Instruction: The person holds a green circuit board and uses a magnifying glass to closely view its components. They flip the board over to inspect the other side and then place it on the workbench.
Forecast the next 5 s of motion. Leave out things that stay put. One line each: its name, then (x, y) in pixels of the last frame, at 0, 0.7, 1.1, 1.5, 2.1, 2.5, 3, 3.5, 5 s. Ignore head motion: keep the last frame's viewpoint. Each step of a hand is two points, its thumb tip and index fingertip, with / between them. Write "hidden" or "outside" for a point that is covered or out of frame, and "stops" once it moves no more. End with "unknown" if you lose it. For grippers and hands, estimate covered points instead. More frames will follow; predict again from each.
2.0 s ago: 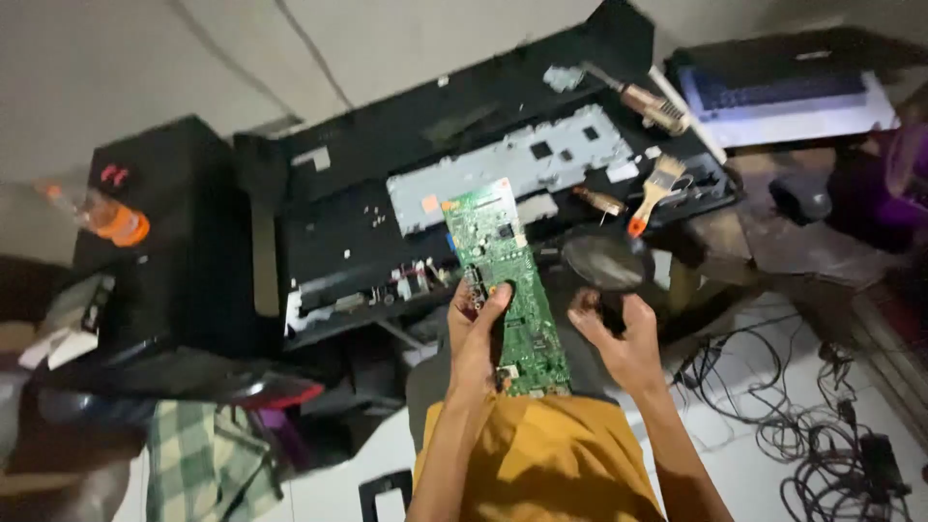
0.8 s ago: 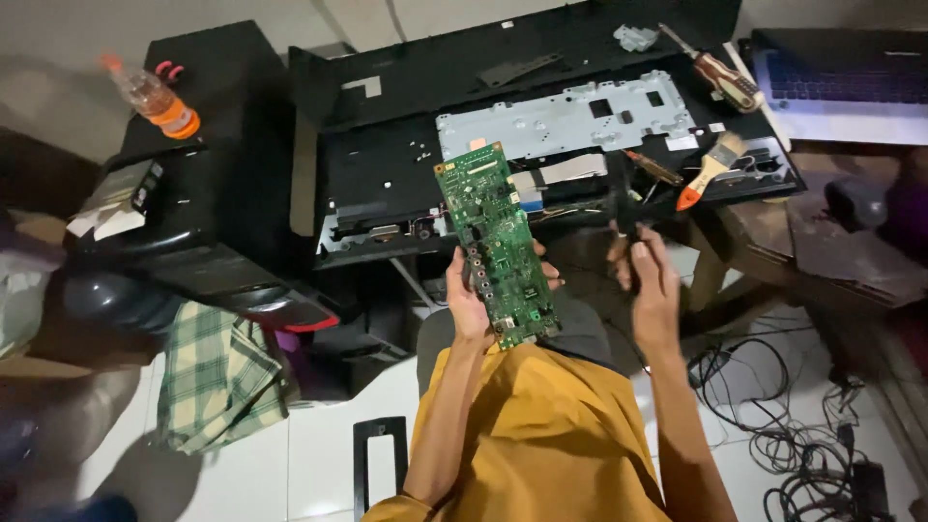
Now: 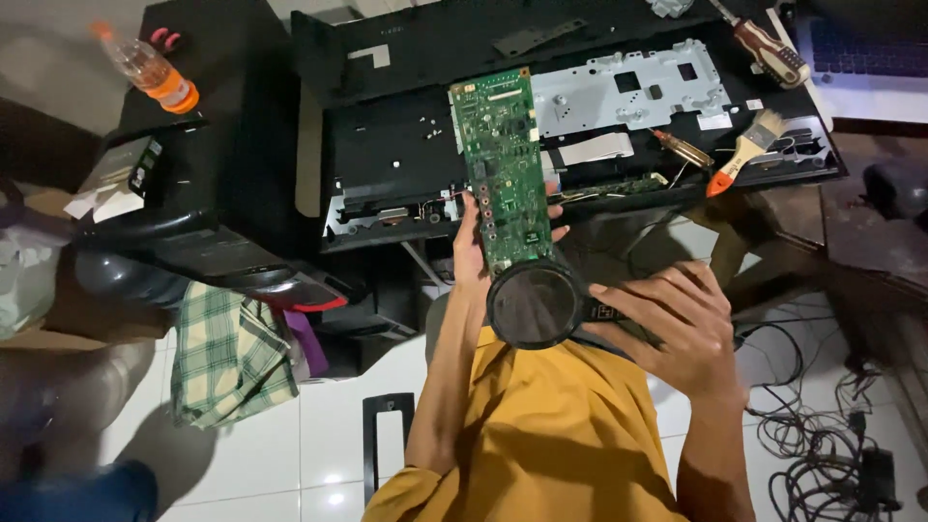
black magnifying glass: (539, 304) (532, 313) (526, 321) (521, 328) (526, 327) (531, 324) (540, 325) (546, 321) (543, 310)
left hand: (453, 186)/(535, 171) (467, 165)/(547, 162) (468, 181)/(532, 162) (470, 182)/(533, 162) (471, 183)/(529, 162) (471, 184)/(531, 164) (467, 182)/(532, 165) (468, 182)/(528, 163) (474, 188)/(531, 167)
right hand: (586, 313)/(596, 295) (586, 320)/(594, 298) (584, 328)/(588, 305) (579, 337)/(583, 311) (580, 335)/(585, 310) (585, 333)/(589, 311) (595, 328)/(609, 306) (600, 324)/(614, 305) (595, 323)/(615, 299)

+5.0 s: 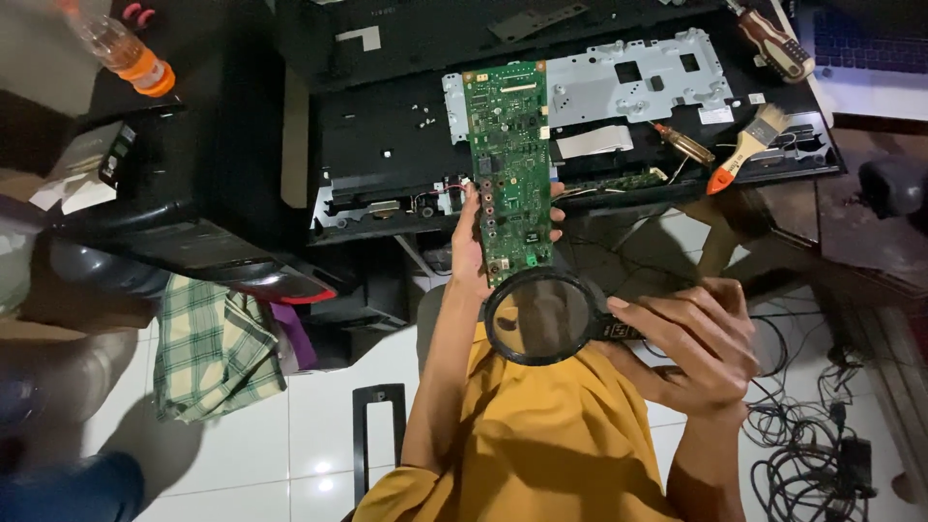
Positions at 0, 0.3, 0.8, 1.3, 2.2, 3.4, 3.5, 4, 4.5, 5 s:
black magnifying glass: (544, 316) (541, 317) (536, 312) (545, 297) (543, 290) (519, 295) (520, 296) (525, 293) (536, 288) (541, 286)
left hand: (473, 187)/(533, 166) (470, 183)/(531, 165) (471, 184)/(532, 163) (464, 173)/(548, 171) (465, 179)/(539, 170) (475, 183)/(552, 166) (480, 182)/(550, 171) (474, 176)/(543, 168) (479, 187)/(541, 168) (462, 170)/(545, 171)
right hand: (597, 330)/(619, 307) (590, 330)/(613, 305) (590, 329)/(611, 304) (597, 315)/(608, 294) (594, 311)/(610, 289) (575, 315)/(587, 292) (574, 314)/(584, 292) (575, 313)/(590, 291) (588, 311)/(604, 288) (592, 311)/(609, 288)

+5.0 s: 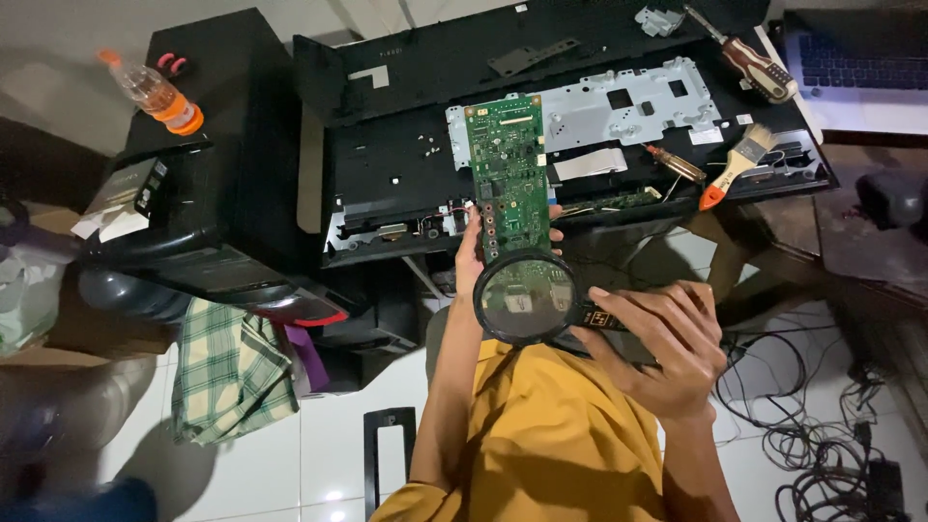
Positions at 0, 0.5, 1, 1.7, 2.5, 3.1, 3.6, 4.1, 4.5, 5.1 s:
green circuit board: (510, 196) (509, 199) (505, 200) (510, 202) (506, 210) (515, 221) (519, 218) (523, 219) stops
black magnifying glass: (529, 297) (535, 293) (547, 285) (547, 288) (547, 290) (538, 293) (535, 290) (536, 282) (540, 275) (545, 269)
left hand: (458, 193)/(537, 192) (461, 206)/(527, 192) (452, 201)/(517, 196) (472, 211)/(528, 192) (474, 208)/(531, 199) (476, 215)/(539, 208) (485, 203)/(540, 203) (490, 194)/(550, 205) (495, 184)/(554, 204) (489, 193)/(551, 209)
right hand: (578, 321)/(593, 298) (586, 317)/(597, 293) (593, 309)/(609, 285) (597, 314)/(613, 291) (595, 318)/(612, 294) (586, 319)/(607, 298) (584, 313)/(599, 289) (586, 306)/(598, 281) (589, 300)/(604, 274) (593, 291)/(609, 268)

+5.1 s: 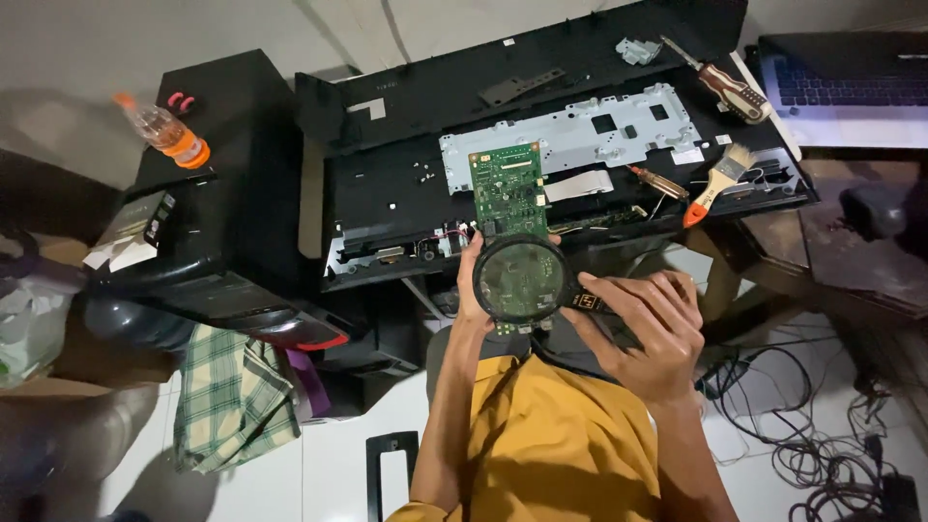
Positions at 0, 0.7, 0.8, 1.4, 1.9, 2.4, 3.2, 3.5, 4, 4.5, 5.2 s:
green circuit board: (513, 239) (510, 208) (506, 201) (510, 194) (510, 197) (509, 196) (513, 192) stops
black magnifying glass: (525, 280) (524, 226) (524, 223) (527, 207) (532, 207) (540, 200) (526, 204) (522, 207) (510, 213) (517, 203) (531, 200)
left hand: (476, 212)/(536, 227) (479, 225)/(481, 194) (464, 209)/(465, 193) (465, 190)/(484, 185) (474, 186)/(481, 178) (472, 191)/(513, 163) (470, 191)/(482, 182) (467, 196)/(479, 193) (458, 195)/(476, 192) (458, 208)/(476, 203) (471, 196)/(491, 191)
right hand: (570, 299)/(583, 277) (568, 245)/(583, 218) (570, 246)/(586, 218) (564, 235)/(585, 208) (569, 239)/(587, 214) (574, 233)/(597, 205) (564, 233)/(588, 207) (561, 233)/(579, 210) (547, 237)/(570, 210) (557, 231)/(576, 205) (564, 233)/(589, 206)

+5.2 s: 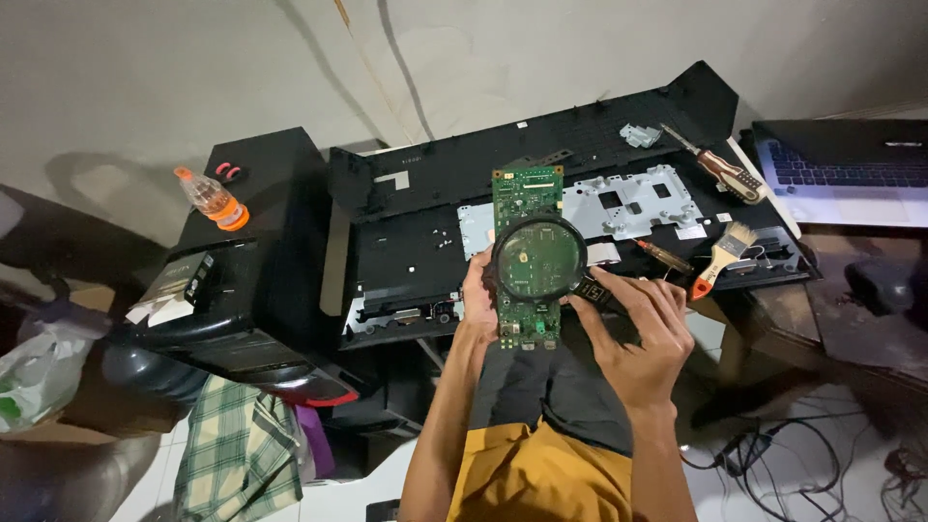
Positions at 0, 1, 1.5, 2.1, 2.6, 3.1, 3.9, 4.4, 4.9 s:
black magnifying glass: (542, 260) (554, 248) (559, 242) (560, 233) (552, 235) (540, 239) (537, 238) (532, 240) (530, 243)
left hand: (486, 254)/(504, 251) (503, 246)/(505, 242) (505, 241)/(536, 241) (521, 242)/(562, 247) (510, 249)/(561, 246) (489, 260)/(502, 262) (483, 256)/(503, 255) stops
right hand: (572, 289)/(593, 266) (583, 285)/(607, 262) (589, 285)/(609, 260) (596, 293)/(615, 260) (589, 293)/(606, 261) (575, 294)/(592, 261) (575, 295)/(590, 262) stops

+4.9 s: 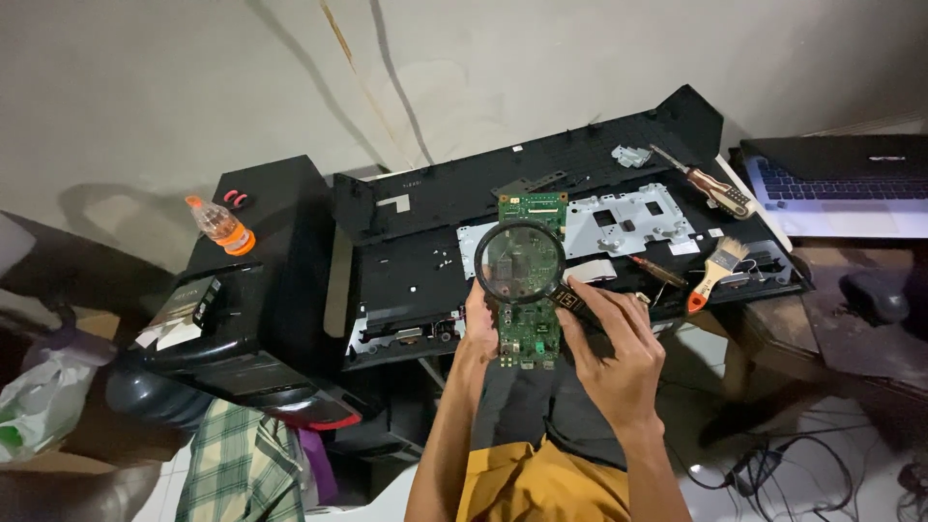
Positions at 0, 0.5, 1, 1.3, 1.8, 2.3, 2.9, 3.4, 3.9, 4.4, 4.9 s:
black magnifying glass: (522, 262) (526, 263) (537, 259) (544, 256) (554, 254) (547, 261) (537, 269) (532, 276) (529, 284) stops
left hand: (482, 273)/(505, 270) (487, 282)/(500, 277) (497, 270)/(504, 258) (497, 266)/(541, 262) (510, 258)/(542, 265) (514, 260)/(542, 260) (514, 258)/(541, 259) (490, 268)/(501, 271) (495, 283)/(503, 277) stops
right hand: (562, 313)/(575, 283) (565, 313)/(579, 280) (574, 303)/(585, 275) (579, 302)/(592, 273) (587, 304)/(602, 276) (582, 303)/(595, 279) (578, 306)/(586, 282) (576, 308)/(581, 284) (573, 314)/(578, 288) stops

